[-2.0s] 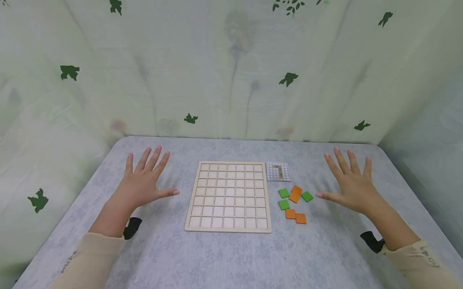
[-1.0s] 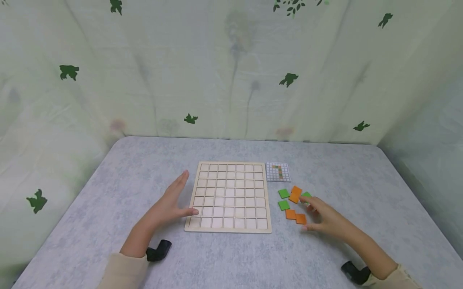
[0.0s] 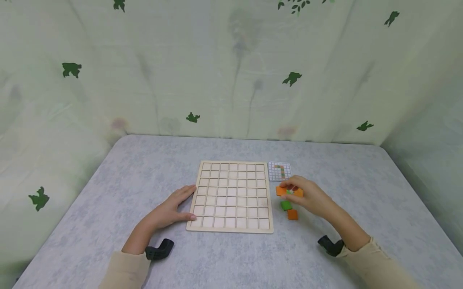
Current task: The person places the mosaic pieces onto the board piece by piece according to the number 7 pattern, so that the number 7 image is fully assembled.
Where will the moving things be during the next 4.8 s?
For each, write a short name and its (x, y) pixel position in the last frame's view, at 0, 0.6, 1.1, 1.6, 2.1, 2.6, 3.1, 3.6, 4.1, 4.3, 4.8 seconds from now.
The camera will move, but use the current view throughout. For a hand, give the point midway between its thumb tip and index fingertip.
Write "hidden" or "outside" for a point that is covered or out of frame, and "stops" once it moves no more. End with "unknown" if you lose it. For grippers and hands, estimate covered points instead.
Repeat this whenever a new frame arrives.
orange square mosaic tile: (281, 191) (229, 162) (225, 172) stops
green square mosaic tile: (286, 206) (286, 206) (286, 206) (286, 206) (286, 206) (286, 206) (286, 206) (286, 206) (285, 204) (284, 202) (266, 178)
right hand: (273, 192) (222, 162) (217, 172) (218, 173) (217, 174) (230, 165) (264, 182) (276, 204) (276, 204) (275, 202) (258, 179)

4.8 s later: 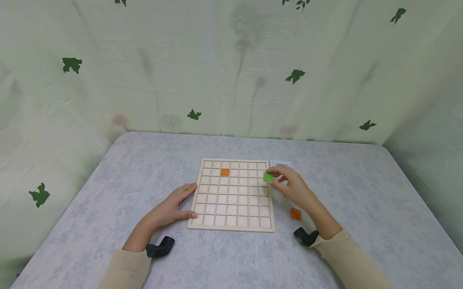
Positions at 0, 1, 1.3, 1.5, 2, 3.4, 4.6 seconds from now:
green square mosaic tile: (268, 177) (235, 171) stops
orange square mosaic tile: (299, 197) (299, 197) (299, 197) (299, 197) hidden (299, 200) (245, 167)
right hand: (260, 177) (227, 171) (226, 172) (226, 170) (244, 163) (288, 200) (235, 167)

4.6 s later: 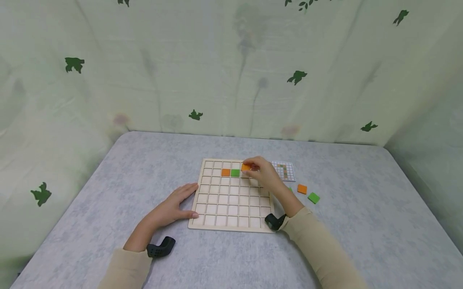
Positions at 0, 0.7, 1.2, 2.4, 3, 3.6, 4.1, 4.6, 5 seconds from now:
green square mosaic tile: (290, 189) (290, 189) hidden (286, 193) (278, 187) (246, 169) (245, 181) stops
right hand: (237, 168) (234, 173) (240, 166) (278, 193) (268, 186) (238, 169) (235, 180) (239, 175) (266, 171)

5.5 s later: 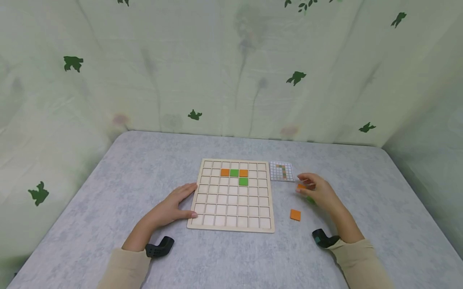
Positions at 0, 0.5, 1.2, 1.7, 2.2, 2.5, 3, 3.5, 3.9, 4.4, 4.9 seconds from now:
orange square mosaic tile: (301, 188) (301, 187) (271, 174) (247, 185) (243, 190) stops
green square mosaic tile: (310, 199) (310, 199) (310, 199) (310, 199) (310, 199) (310, 199) (310, 199) (310, 199) (312, 197) (309, 195) (279, 186)
right hand: (290, 183) (292, 187) (263, 175) (240, 185) (235, 190) (237, 186) (267, 177) (294, 190) (302, 195) (300, 195) (271, 187)

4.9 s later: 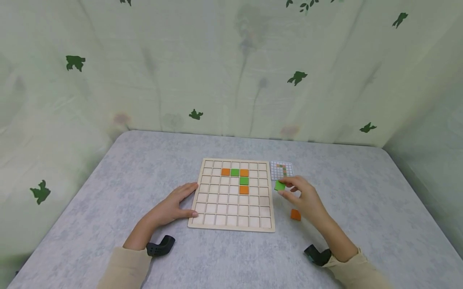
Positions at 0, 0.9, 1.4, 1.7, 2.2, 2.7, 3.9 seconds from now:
green square mosaic tile: (280, 185) (245, 199) stops
orange square mosaic tile: (296, 215) (296, 215) (296, 215) (296, 215) (296, 215) (296, 215) (248, 208)
right hand: (271, 187) (236, 199) (242, 193) (262, 193) (283, 210) (287, 216) (239, 209)

